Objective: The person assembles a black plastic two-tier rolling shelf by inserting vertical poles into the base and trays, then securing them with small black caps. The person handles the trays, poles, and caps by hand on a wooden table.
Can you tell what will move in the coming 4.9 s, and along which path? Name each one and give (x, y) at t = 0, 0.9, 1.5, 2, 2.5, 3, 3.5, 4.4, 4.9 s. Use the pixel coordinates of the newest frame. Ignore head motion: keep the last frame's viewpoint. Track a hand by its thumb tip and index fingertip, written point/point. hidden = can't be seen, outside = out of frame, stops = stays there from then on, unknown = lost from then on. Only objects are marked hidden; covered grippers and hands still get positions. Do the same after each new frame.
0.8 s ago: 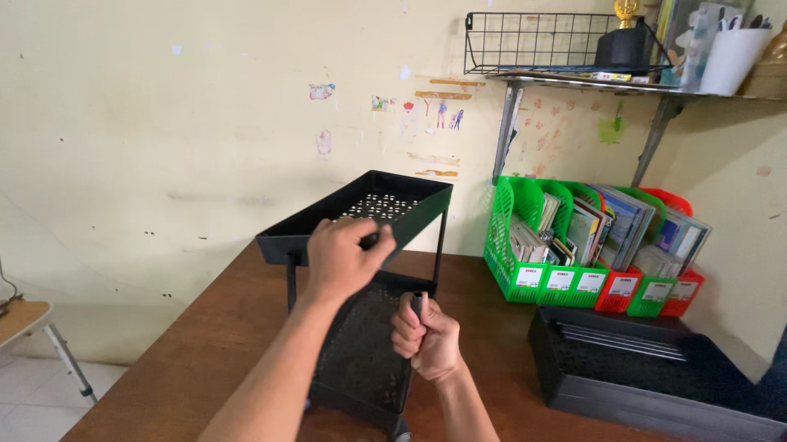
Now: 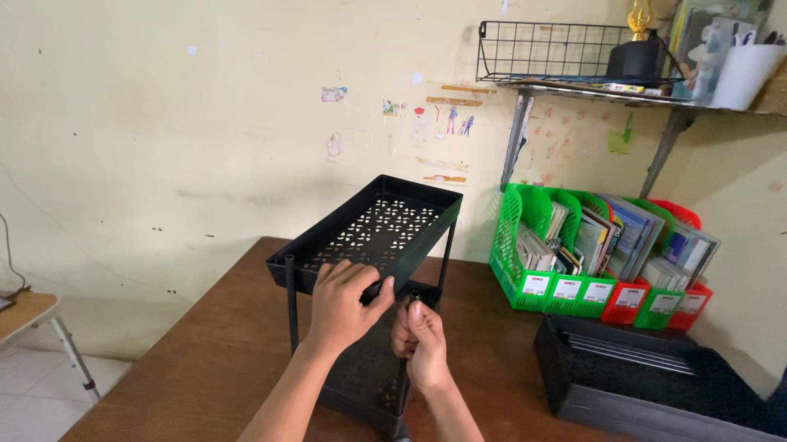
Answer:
black perforated plastic tray: (373, 233) (403, 236) (402, 243) (388, 245) (380, 240) (382, 240) (373, 239) (367, 264) (328, 288)
black wheeled shelf base with four poles: (366, 359) (405, 340) (382, 360) (357, 358) (358, 348) (358, 342) (355, 347) (360, 356) (371, 327)
left hand: (390, 280)/(373, 291) (377, 306)/(341, 249) (285, 281)/(265, 260) (443, 308)/(436, 274) (482, 282)/(475, 276) (471, 280)/(464, 275) (468, 281)/(463, 278) (335, 264)/(330, 262) (229, 319)/(237, 304)
right hand: (420, 304)/(415, 331) (367, 348)/(360, 342) (498, 304)/(496, 298) (474, 316)/(471, 310) (457, 314)/(448, 301) (461, 310)/(446, 326) (452, 317)/(426, 333) (441, 298)/(435, 312) (450, 295)/(464, 298)

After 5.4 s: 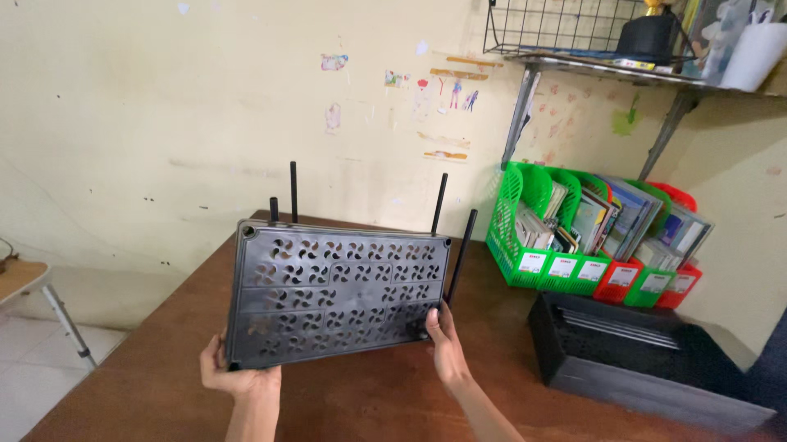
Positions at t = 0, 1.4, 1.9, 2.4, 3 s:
black perforated plastic tray: (338, 295) (378, 330) (389, 327) (389, 322) (397, 338)
left hand: (211, 341)/(231, 325) (287, 367)/(282, 338) (275, 337)/(277, 346) (272, 343)/(289, 327) (278, 350)/(295, 353)
right hand: (435, 311)/(443, 299) (471, 366)/(475, 357) (481, 363)/(482, 346) (496, 369)/(496, 329) (479, 380)/(490, 345)

